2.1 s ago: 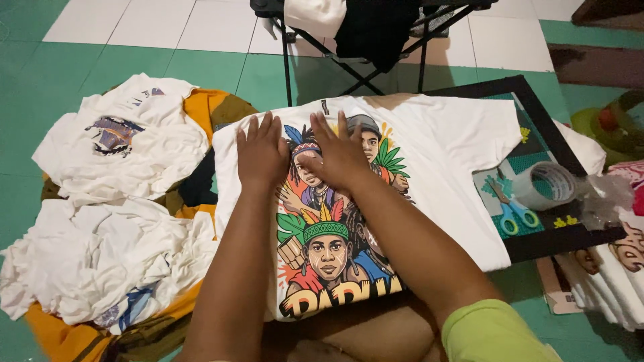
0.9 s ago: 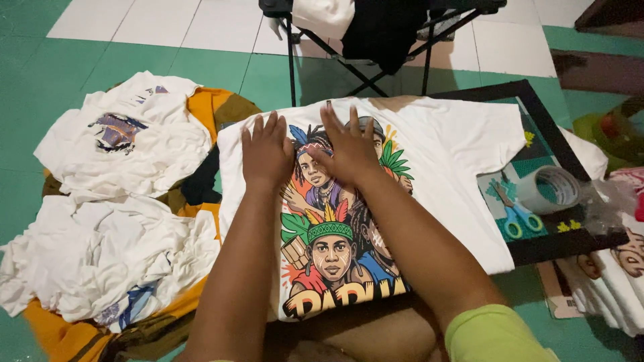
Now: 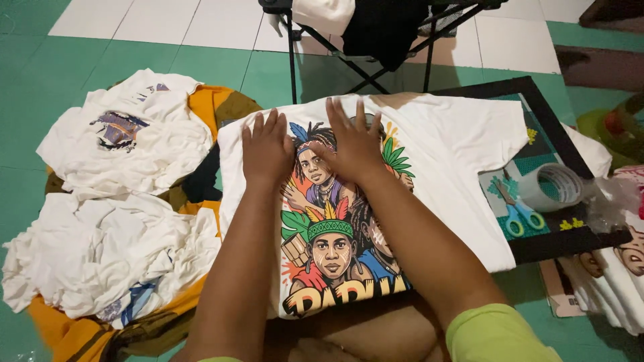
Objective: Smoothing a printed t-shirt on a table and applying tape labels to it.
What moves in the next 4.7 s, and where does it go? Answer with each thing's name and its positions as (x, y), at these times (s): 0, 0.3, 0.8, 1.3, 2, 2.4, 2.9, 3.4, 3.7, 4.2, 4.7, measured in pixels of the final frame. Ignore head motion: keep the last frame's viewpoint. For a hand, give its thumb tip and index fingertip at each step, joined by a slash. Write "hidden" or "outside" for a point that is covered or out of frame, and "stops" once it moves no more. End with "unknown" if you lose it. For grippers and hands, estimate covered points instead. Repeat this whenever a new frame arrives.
right hand: (308, 147)/(328, 101) (307, 146)/(328, 101) (312, 140)/(332, 94) (358, 99)/(378, 61) (322, 136)/(339, 87) (325, 145)/(341, 104) (326, 136)/(345, 91) (330, 134)/(350, 88) (330, 131)/(353, 84) (332, 134)/(352, 86) (329, 145)/(345, 106)

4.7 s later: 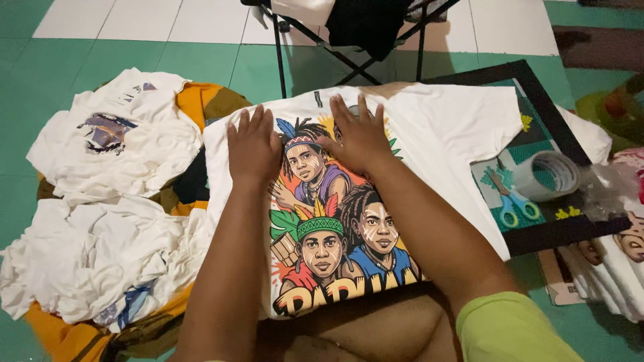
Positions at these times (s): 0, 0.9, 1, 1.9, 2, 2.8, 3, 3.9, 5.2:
right hand: (316, 141)/(331, 99) (317, 132)/(337, 83) (319, 127)/(339, 79) (322, 131)/(339, 88) (324, 120)/(346, 76) (321, 130)/(342, 86) (326, 134)/(343, 95) (326, 125)/(351, 83) (333, 120)/(351, 63)

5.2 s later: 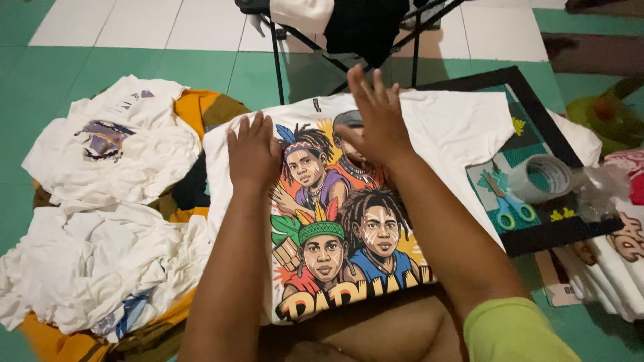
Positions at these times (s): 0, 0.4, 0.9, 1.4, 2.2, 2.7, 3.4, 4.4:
right hand: (334, 127)/(351, 71) (315, 155)/(326, 105) (316, 150)/(331, 100) (318, 146)/(335, 98) (321, 152)/(338, 110) (324, 144)/(344, 100) (330, 141)/(353, 101) (264, 165)/(266, 133)

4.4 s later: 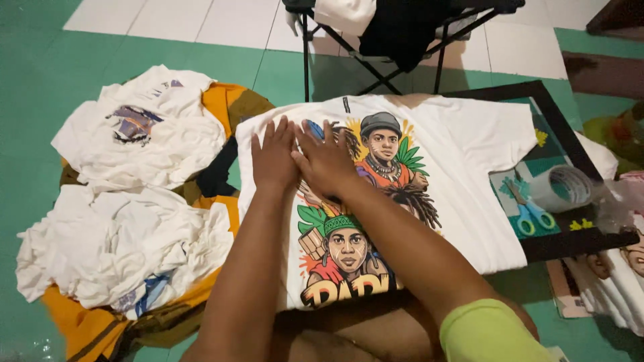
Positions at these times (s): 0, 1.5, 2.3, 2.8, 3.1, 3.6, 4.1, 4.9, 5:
left hand: (294, 143)/(292, 123) (284, 143)/(278, 124) stops
right hand: (290, 157)/(294, 127) (294, 156)/(303, 124) (295, 156)/(310, 123) (296, 153)/(313, 116) (297, 156)/(315, 119) (298, 158)/(317, 123) (298, 155)/(318, 116) (317, 130)/(345, 92) (331, 114)/(356, 80)

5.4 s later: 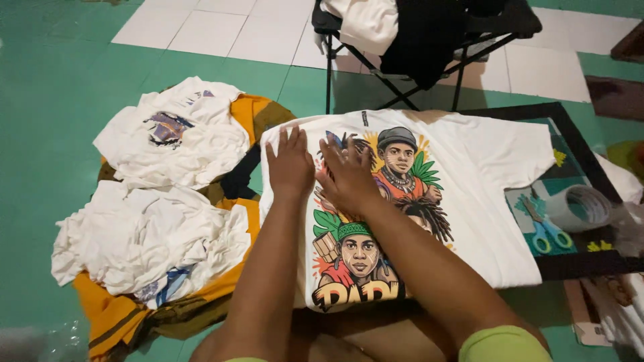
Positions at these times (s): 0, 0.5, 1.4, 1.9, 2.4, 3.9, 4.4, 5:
right hand: (315, 173)/(322, 140) (320, 172)/(335, 137) (323, 169)/(345, 134) (324, 167)/(346, 132) (327, 168)/(350, 133) (339, 173)/(357, 137) stops

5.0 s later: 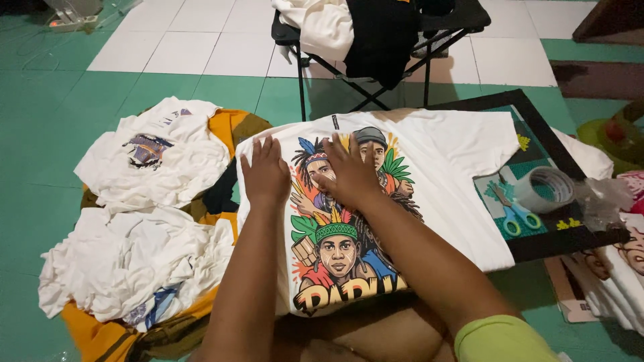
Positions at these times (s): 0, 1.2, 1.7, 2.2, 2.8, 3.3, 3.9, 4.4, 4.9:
right hand: (311, 175)/(325, 142) (315, 170)/(332, 135) (321, 171)/(336, 140) (318, 168)/(334, 137) (322, 165)/(339, 139) (322, 165)/(340, 135) (324, 166)/(342, 134) (328, 166)/(346, 137) (329, 166)/(350, 136)

